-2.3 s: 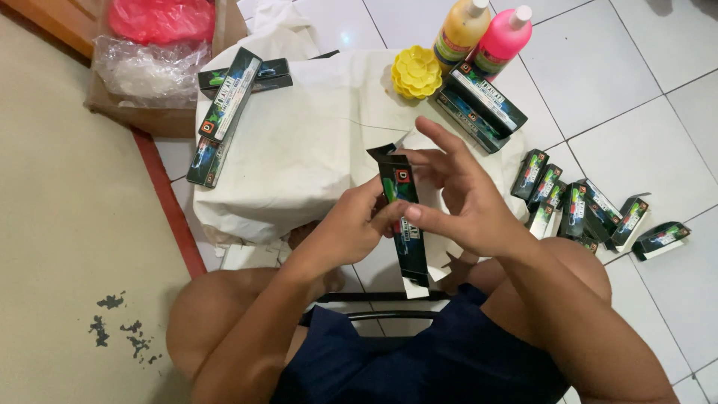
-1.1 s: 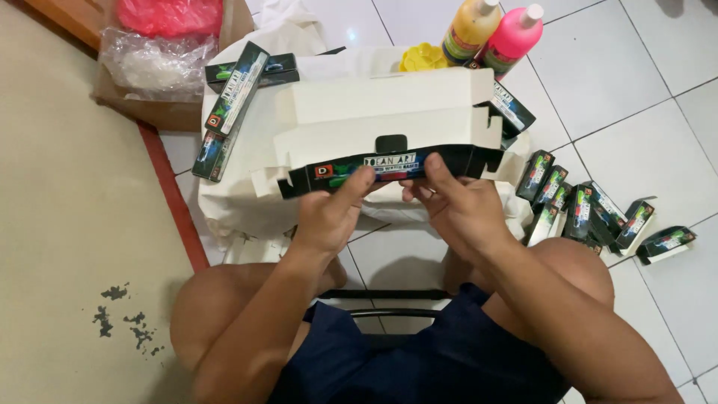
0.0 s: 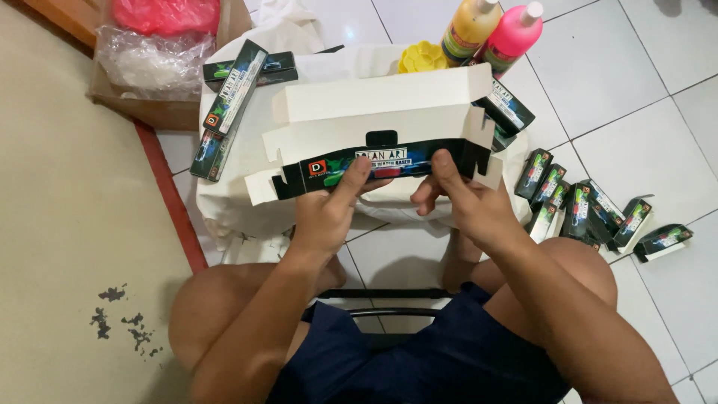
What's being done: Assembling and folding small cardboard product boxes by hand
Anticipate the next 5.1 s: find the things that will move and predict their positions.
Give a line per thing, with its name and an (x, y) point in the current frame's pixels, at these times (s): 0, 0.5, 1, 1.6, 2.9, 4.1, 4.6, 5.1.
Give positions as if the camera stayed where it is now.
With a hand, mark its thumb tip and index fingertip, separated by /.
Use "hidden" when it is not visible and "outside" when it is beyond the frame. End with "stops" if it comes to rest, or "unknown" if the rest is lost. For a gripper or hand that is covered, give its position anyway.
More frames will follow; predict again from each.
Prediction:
black and white cardboard product box: (381, 135) (377, 137) (387, 157) (401, 164) (399, 139) (355, 166) (371, 134) (388, 123)
left hand: (359, 160)/(381, 172) (366, 163)/(383, 173) (384, 172)/(385, 162) (392, 172)/(356, 148) (378, 166)/(375, 165) (311, 139)/(318, 143) (377, 161)/(367, 161) (370, 158)/(375, 146)
right hand: (442, 156)/(422, 196) (434, 163)/(453, 140) (426, 163)/(455, 125) (410, 196)/(416, 175) (403, 179)/(420, 145) (385, 232)/(379, 207) (386, 221)/(387, 177) (392, 209)/(397, 165)

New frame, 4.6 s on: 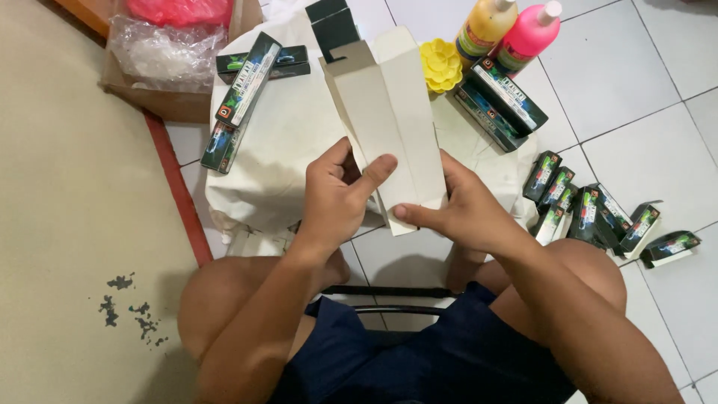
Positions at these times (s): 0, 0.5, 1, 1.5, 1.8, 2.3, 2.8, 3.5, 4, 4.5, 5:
black and white cardboard product box: (387, 129) (405, 119) (440, 162) (460, 181) (463, 186) (457, 191) (445, 178) (368, 111) (353, 108) (367, 119) (410, 120)
left hand: (393, 157)/(383, 156) (387, 153)/(391, 141) (412, 185)/(398, 193) (428, 189)/(418, 204) (433, 191)/(419, 206) (431, 195)/(423, 205) (420, 195)/(404, 205) (363, 146)/(359, 158) (351, 138)/(349, 147) (368, 152)/(366, 147) (370, 153)/(378, 155)
right hand: (398, 218)/(400, 173) (405, 206)/(412, 162) (422, 199)/(431, 180) (449, 185)/(460, 176) (451, 166)/(457, 162) (464, 153)/(472, 152) (467, 145)/(475, 112) (428, 183)/(427, 189) (432, 182)/(434, 186) (446, 200)/(445, 135) (459, 151)/(442, 157)

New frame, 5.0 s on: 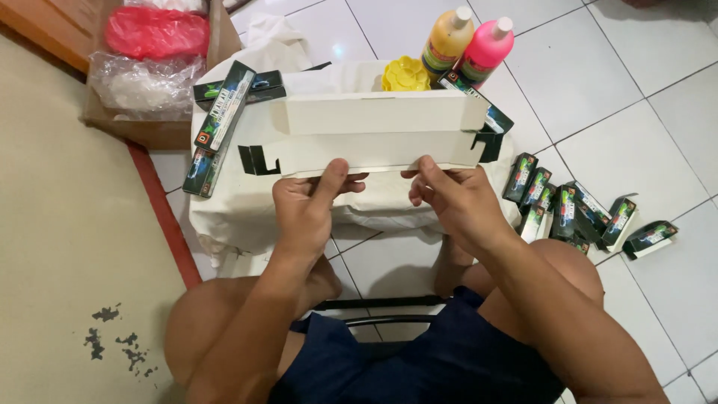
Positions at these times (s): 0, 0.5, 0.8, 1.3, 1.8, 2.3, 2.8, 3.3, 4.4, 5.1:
black and white cardboard product box: (376, 135) (381, 146) (384, 161) (385, 163) (381, 156) (387, 144) (389, 177) (383, 174) (366, 178) (353, 166)
left hand: (340, 168)/(349, 170) (347, 192)/(341, 161) (356, 187)/(354, 156) (371, 191)/(358, 161) (340, 169)/(347, 147) (328, 159)/(319, 211) (372, 199)/(360, 175) (374, 175)/(367, 165) (360, 183)/(354, 173) (358, 176)/(354, 173)
right hand: (424, 161)/(411, 167) (422, 176)/(421, 177) (417, 188)/(412, 196) (400, 188)/(407, 202) (444, 168)/(404, 196) (459, 144)/(419, 201) (411, 194)/(425, 148) (410, 185)/(423, 172) (390, 197)/(400, 165) (393, 210)/(396, 213)

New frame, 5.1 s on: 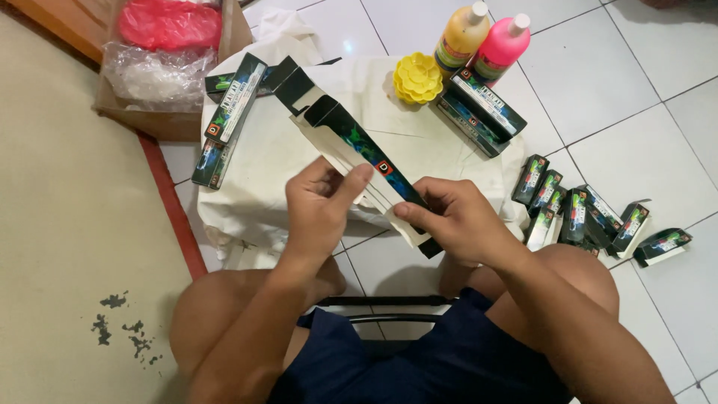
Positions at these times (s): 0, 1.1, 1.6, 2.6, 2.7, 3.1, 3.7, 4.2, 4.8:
black and white cardboard product box: (361, 163) (380, 139) (389, 124) (420, 211) (409, 233) (407, 224) (398, 205) (461, 135) (413, 133)
left hand: (367, 173)/(363, 169) (385, 183)/(379, 189) (324, 153)/(334, 170) (377, 176)/(379, 153) (369, 177)/(365, 158) (353, 174)/(368, 168) (367, 172)/(347, 127) (337, 185)/(368, 144) (343, 160)/(346, 165)
right hand: (401, 208)/(404, 211) (402, 183)/(417, 159) (466, 149)/(470, 153) (439, 183)/(458, 146) (434, 188)/(459, 119) (441, 184)/(438, 170) (431, 178)/(426, 174) (555, 113)/(555, 116) (516, 123)/(533, 103)

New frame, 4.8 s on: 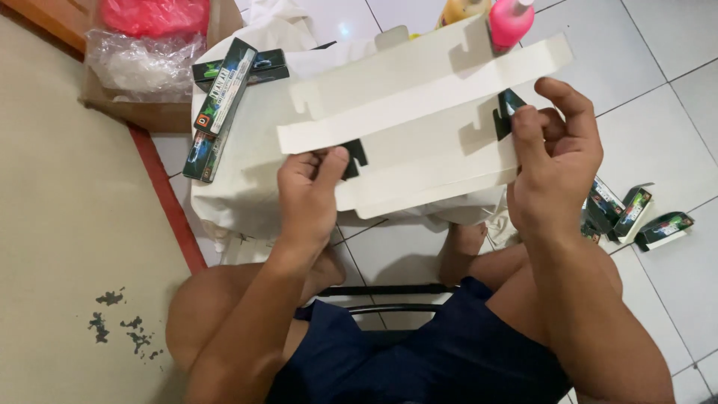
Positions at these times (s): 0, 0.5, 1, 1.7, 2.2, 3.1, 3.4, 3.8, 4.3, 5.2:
black and white cardboard product box: (415, 121) (396, 98) (413, 92) (403, 88) (414, 89) (408, 137) (409, 126) (400, 129) (406, 138) (408, 145)
left hand: (342, 150)/(345, 156) (329, 142)/(331, 137) (356, 176)/(349, 123) (348, 155)/(346, 136) (330, 148)/(338, 124) (336, 143)/(344, 181) (336, 141)/(345, 173) (318, 138)/(299, 114) (309, 144)/(316, 129) (262, 141)/(308, 121)
right hand: (524, 110)/(543, 87) (483, 130)/(504, 112) (509, 121)/(519, 103) (499, 120)/(505, 91) (503, 124)/(503, 133) (509, 126)/(487, 153) (505, 132)/(486, 154) (475, 133)/(482, 124) (489, 149)/(497, 131) (494, 127)/(495, 129)

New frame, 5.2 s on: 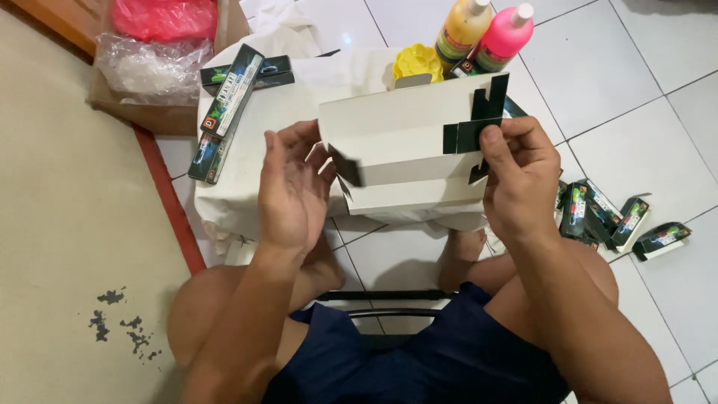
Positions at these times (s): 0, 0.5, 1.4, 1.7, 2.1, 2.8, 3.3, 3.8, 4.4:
black and white cardboard product box: (409, 146) (417, 162) (389, 104) (426, 153) (403, 173) (390, 210) (409, 179) (453, 137) (446, 154)
left hand: (268, 139)/(312, 121) (340, 143)/(342, 152) (355, 148)/(362, 147) (377, 190)/(376, 196) (369, 164)/(364, 144) (355, 154)/(356, 160) (378, 105)/(367, 95) (449, 70)/(432, 81) (421, 80)/(405, 74)
right hand: (493, 130)/(494, 132) (508, 126)/(494, 129) (482, 141)/(480, 119) (458, 145)/(483, 119) (430, 162)/(453, 114) (429, 161)/(448, 150) (449, 134)/(457, 122) (492, 101)/(507, 90) (499, 90)/(508, 79)

